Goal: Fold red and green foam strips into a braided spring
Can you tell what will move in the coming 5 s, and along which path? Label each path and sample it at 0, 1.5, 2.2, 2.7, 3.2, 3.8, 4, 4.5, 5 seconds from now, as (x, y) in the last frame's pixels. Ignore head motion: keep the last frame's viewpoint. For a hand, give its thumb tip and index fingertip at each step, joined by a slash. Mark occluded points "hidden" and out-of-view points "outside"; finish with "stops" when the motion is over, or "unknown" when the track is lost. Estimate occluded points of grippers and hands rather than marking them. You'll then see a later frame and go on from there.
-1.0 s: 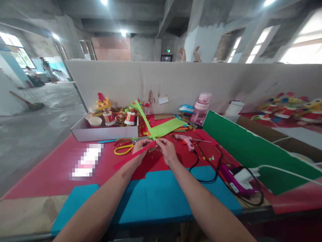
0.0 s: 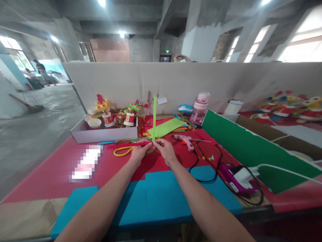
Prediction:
green foam strip: (154, 120) (169, 127) (171, 133) (175, 138) (178, 141) (170, 135) (170, 135) (175, 135) (177, 136)
red foam strip: (135, 145) (141, 130) (142, 126) (145, 124) stops
right hand: (153, 142)/(154, 143) (153, 143)/(154, 144) (152, 144)/(153, 145) (151, 144)/(152, 145) (153, 143)/(153, 143) (175, 131)/(175, 136) (186, 129)/(185, 134) (154, 141)/(155, 143) (153, 143)/(153, 144)

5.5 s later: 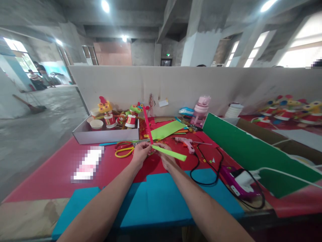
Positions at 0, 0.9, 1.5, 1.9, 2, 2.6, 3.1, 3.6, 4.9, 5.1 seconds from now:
green foam strip: (169, 153) (131, 145) (132, 141) (133, 141) (133, 141) (139, 136) (134, 134) (144, 128) stops
red foam strip: (148, 126) (157, 124) (160, 126) (159, 128) (159, 127) (165, 127) (165, 127) (172, 133) (172, 138) (172, 137)
right hand: (154, 145)/(153, 145) (155, 143)/(154, 142) (154, 144)/(153, 146) (153, 146)/(153, 147) (153, 146)/(153, 147) (155, 144)/(156, 145) (153, 145)/(156, 147) (154, 144)/(157, 146) (180, 132)/(175, 136) (178, 134)/(172, 139)

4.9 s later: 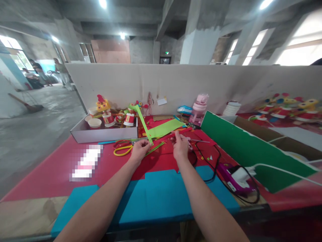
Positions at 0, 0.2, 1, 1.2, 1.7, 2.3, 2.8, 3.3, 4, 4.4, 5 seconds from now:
green foam strip: (144, 125) (144, 125) (143, 125) (142, 125) (144, 124) (152, 121) (155, 123) (156, 121) (158, 122) (158, 121) (160, 125)
red foam strip: (170, 136) (170, 135) (139, 158) (135, 156) (138, 156) (134, 147) (135, 147) (135, 144) (134, 144) (132, 140) (132, 139)
right hand: (178, 130)/(173, 134) (176, 132)/(171, 137) (153, 143)/(152, 143) (153, 142)/(152, 143) (154, 141)/(154, 142) (153, 142)/(154, 142) (154, 142)/(155, 143) (153, 143)/(154, 142) (154, 143)/(156, 142) (154, 143)/(155, 141) (152, 146)/(153, 145)

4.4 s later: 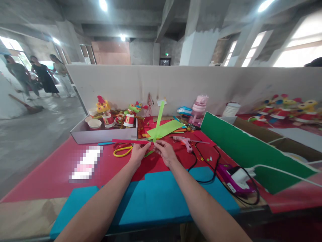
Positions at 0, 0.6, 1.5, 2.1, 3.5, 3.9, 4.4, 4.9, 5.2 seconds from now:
green foam strip: (158, 122) (160, 126) (176, 141) (177, 142) (168, 133) (174, 139) (173, 135) (136, 157) (136, 159)
red foam strip: (132, 141) (132, 139) (149, 124) (145, 125) (141, 125) (145, 126) (144, 127) (145, 126) (146, 125)
right hand: (154, 143)/(155, 142) (152, 146)/(153, 145) (153, 144)/(155, 144) (153, 144)/(153, 144) (158, 139)/(159, 140) (152, 143)/(152, 145) stops

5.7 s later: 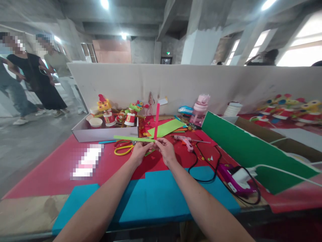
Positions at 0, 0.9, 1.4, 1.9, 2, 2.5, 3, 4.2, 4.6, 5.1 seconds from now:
green foam strip: (134, 139) (134, 140) (133, 140) (133, 140) (134, 139) (138, 134) (136, 132) (147, 124) (148, 124) (143, 124)
red foam strip: (157, 122) (159, 124) (160, 124) (161, 124) (162, 125) (165, 125) (167, 127) (170, 134) stops

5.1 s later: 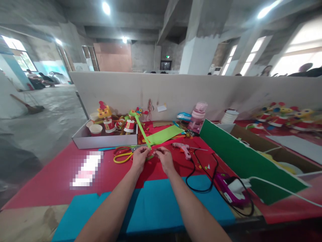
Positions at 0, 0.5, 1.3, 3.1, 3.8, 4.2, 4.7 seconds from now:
green foam strip: (143, 132) (146, 132) (147, 131) (154, 130) (154, 131) (156, 131) (161, 132)
red foam strip: (168, 143) (169, 152) (141, 163) (138, 151) (138, 151) (137, 152) (138, 143)

